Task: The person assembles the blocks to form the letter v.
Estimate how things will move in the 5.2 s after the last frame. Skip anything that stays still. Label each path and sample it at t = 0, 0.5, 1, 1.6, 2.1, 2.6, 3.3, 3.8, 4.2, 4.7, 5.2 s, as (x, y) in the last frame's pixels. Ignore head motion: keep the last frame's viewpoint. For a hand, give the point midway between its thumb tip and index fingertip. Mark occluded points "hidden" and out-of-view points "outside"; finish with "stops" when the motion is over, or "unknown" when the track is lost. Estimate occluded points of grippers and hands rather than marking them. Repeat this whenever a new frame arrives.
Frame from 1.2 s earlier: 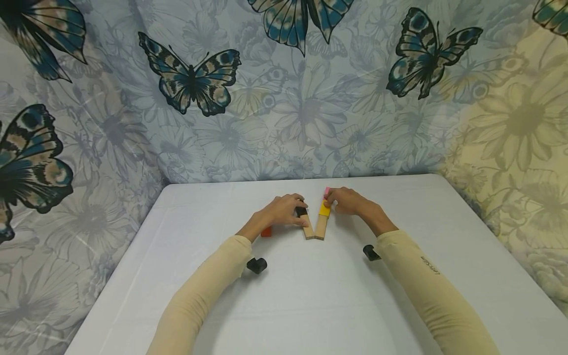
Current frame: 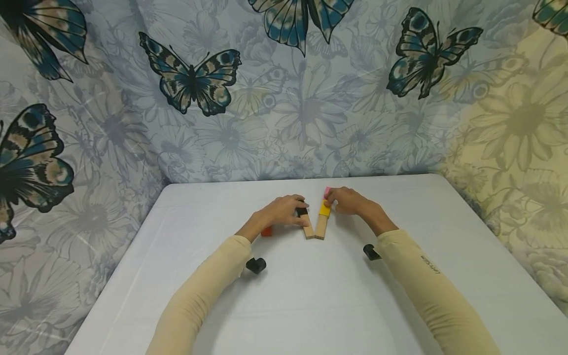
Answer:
orange block: (266, 231) (266, 231) (266, 231) (266, 228) (267, 229) (272, 221) (283, 205) (290, 194) (294, 193) stops
left hand: (316, 216) (306, 214) (283, 225) (278, 234) (279, 234) (284, 224) (296, 208) (301, 195) (306, 193) (309, 194) (309, 202)

